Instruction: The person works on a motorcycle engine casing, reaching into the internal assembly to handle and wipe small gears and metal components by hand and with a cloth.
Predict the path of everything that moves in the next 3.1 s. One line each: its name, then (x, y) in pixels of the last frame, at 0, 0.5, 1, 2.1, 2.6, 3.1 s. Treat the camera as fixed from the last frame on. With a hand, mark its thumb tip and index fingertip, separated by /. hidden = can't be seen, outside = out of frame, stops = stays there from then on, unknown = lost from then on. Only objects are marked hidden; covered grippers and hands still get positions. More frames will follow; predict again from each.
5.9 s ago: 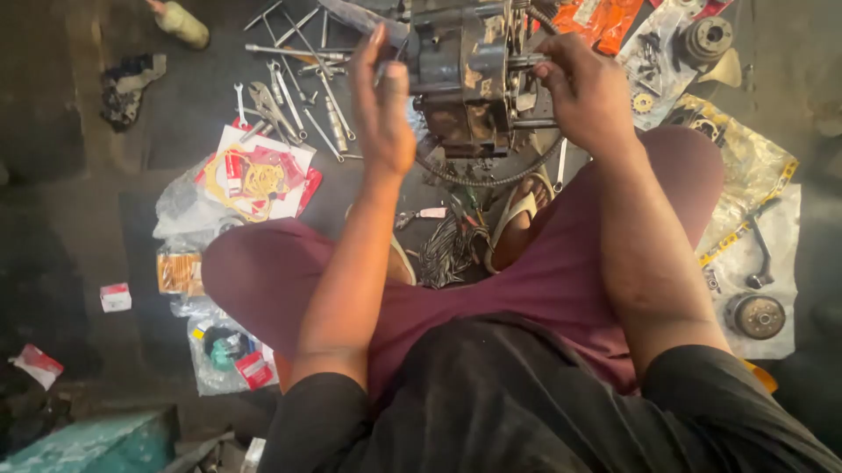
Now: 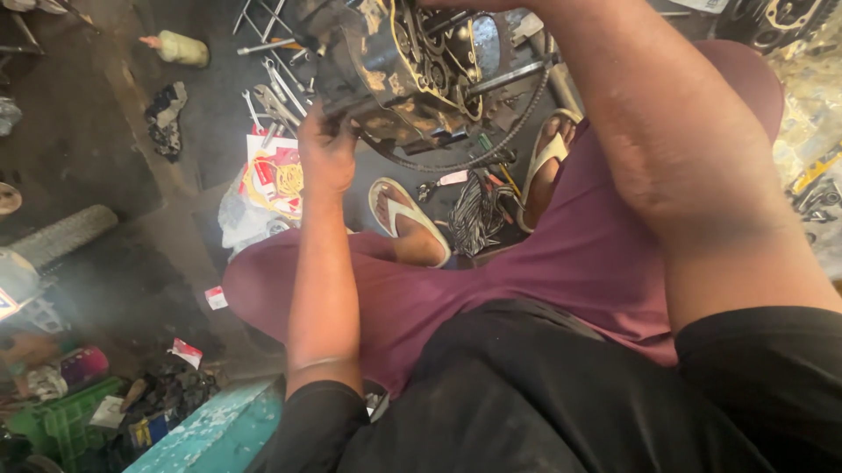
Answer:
left hand: (358, 114)/(349, 90) (358, 112)/(352, 95) (280, 98)/(260, 76) (341, 65)/(295, 4) (343, 69)/(294, 5) (343, 79)/(292, 12)

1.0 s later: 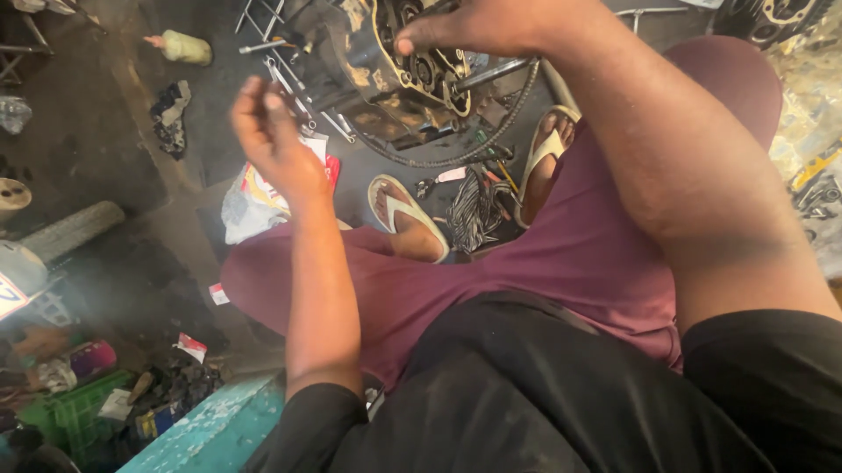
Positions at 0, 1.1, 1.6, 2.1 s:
left hand: (279, 98)/(260, 77) (337, 68)/(293, 5) (340, 73)/(292, 6) (340, 81)/(291, 14)

